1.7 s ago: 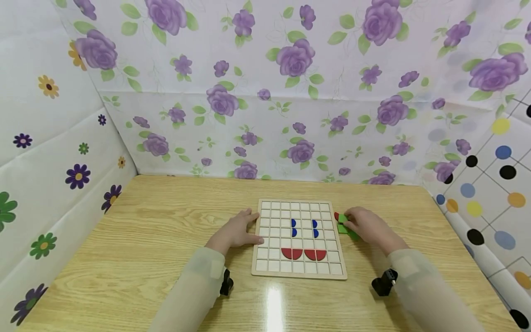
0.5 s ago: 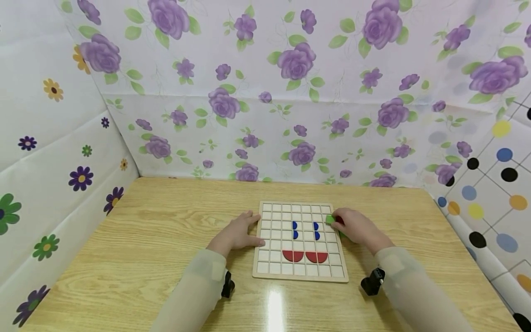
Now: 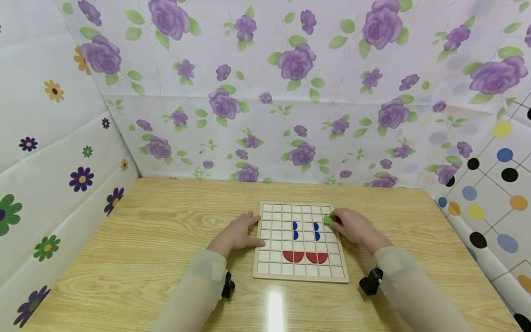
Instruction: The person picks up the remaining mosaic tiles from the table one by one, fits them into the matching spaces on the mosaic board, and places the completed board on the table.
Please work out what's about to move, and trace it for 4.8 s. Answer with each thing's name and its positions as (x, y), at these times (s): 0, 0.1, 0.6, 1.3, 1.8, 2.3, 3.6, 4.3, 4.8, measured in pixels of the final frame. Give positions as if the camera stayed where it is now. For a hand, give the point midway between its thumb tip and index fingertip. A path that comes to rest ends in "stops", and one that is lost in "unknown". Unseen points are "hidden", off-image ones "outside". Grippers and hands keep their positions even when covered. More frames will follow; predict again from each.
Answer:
green square tile: (329, 219) (328, 219) (326, 218) (322, 218) (320, 218) (317, 217) (308, 217) (302, 217) (302, 216)
right hand: (325, 220) (324, 220) (322, 219) (318, 217) (316, 217) (314, 216) (305, 217) (299, 217) (299, 217)

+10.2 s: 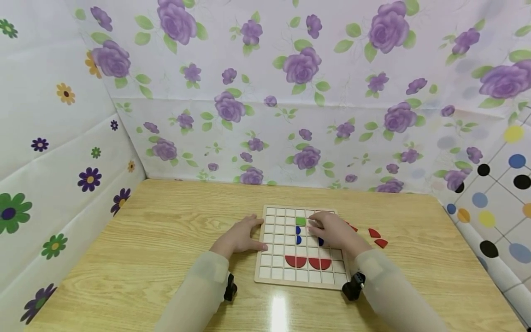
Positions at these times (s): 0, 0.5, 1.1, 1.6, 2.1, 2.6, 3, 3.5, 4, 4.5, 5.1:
right hand: (304, 222) (310, 224) (316, 226) (323, 227) (329, 227) (334, 228) (338, 230) (340, 234) stops

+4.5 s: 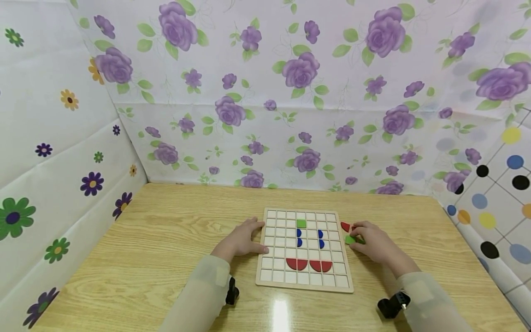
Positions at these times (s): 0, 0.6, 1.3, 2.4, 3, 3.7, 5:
green square tile: (350, 240) (348, 238) (345, 235) (341, 230) (337, 228) (334, 226) (327, 225)
right hand: (344, 238) (342, 237) (339, 234) (336, 228) (333, 225) (329, 225) (322, 224)

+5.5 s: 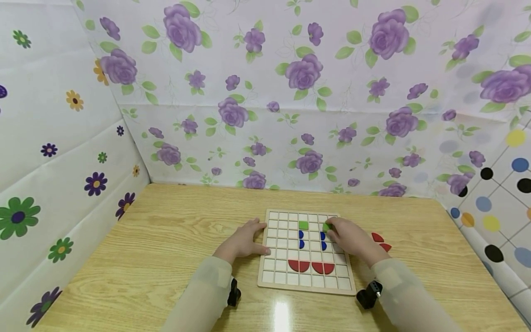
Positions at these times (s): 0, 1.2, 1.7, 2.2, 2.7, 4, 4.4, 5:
green square tile: (327, 227) (321, 226) (321, 225) (319, 225) (318, 225) stops
right hand: (322, 225) (317, 224) (314, 223) (313, 222) (312, 222) (308, 224) stops

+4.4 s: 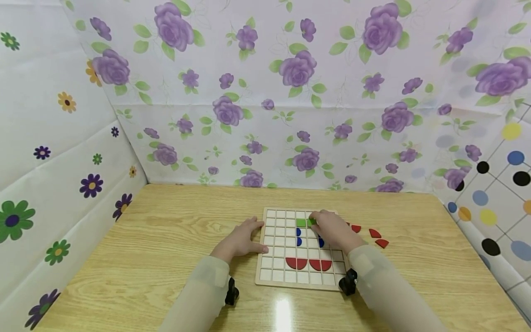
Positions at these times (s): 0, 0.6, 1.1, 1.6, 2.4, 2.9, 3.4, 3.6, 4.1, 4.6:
right hand: (305, 222) (305, 223) (305, 222) (305, 222) (308, 225) (307, 223) (309, 224) (310, 224) (317, 225) (322, 227)

